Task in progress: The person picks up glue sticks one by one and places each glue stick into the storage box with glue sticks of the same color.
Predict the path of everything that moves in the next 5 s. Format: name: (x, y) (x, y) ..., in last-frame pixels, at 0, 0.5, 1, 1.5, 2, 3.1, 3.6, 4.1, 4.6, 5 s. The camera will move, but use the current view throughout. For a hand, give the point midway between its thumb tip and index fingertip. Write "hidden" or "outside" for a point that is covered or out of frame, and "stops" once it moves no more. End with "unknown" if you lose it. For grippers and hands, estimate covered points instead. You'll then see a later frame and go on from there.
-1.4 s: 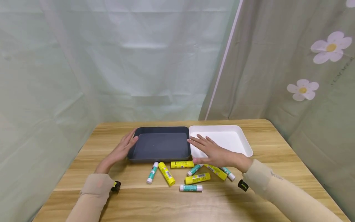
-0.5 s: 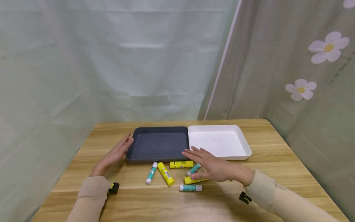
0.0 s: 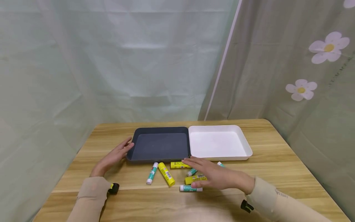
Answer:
green and white glue stick: (191, 188) (191, 188) (191, 188) (191, 188) (191, 189) (191, 194) (191, 194) (192, 189) (196, 175) (201, 161)
right hand: (181, 173) (180, 178) (180, 183) (180, 187) (181, 192) (184, 196) (184, 196) (185, 190) (189, 177) (194, 163)

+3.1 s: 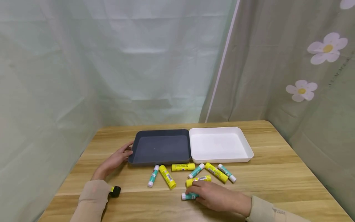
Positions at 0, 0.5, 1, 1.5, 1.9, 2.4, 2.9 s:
green and white glue stick: (191, 196) (191, 196) (192, 191) (196, 176) (201, 162) (207, 151) (211, 141)
right hand: (185, 198) (184, 198) (186, 192) (190, 179) (195, 165) (200, 153) (204, 143)

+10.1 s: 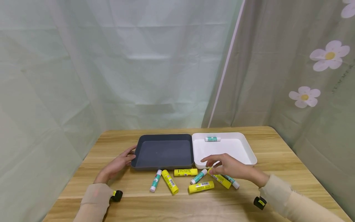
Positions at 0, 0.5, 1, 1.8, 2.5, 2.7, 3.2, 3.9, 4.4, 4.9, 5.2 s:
yellow glue stick: (201, 187) (201, 187) (201, 187) (200, 187) (200, 188) (201, 186) (201, 182) (199, 171) (195, 163) (192, 157) (191, 154)
right hand: (199, 168) (197, 175) (195, 182) (192, 189) (194, 189) (194, 188) (193, 184) (190, 172) (187, 164) (184, 158) (183, 154)

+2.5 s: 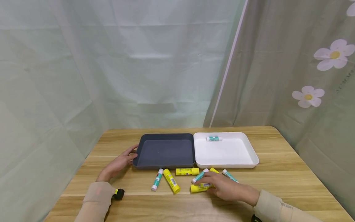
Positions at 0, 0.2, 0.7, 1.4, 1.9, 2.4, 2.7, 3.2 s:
yellow glue stick: (202, 187) (202, 185) (202, 182) (200, 170) (196, 163) (194, 157) (193, 153) (188, 147)
right hand: (195, 188) (195, 187) (194, 183) (192, 172) (188, 164) (186, 157) (185, 153) (179, 147)

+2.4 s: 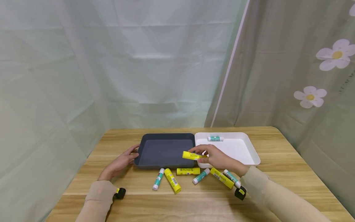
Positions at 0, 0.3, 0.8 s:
yellow glue stick: (195, 157) (194, 153) (189, 146)
right hand: (187, 157) (186, 153) (180, 147)

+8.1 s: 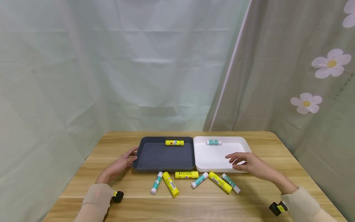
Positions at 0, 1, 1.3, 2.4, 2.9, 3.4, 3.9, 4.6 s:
green and white glue stick: (231, 183) (231, 183) (231, 183) (231, 181) (232, 181) (233, 177) (234, 172) (233, 167)
right hand: (223, 163) (225, 178) (224, 180) (226, 182) (225, 181) (226, 177) (227, 172) (226, 166)

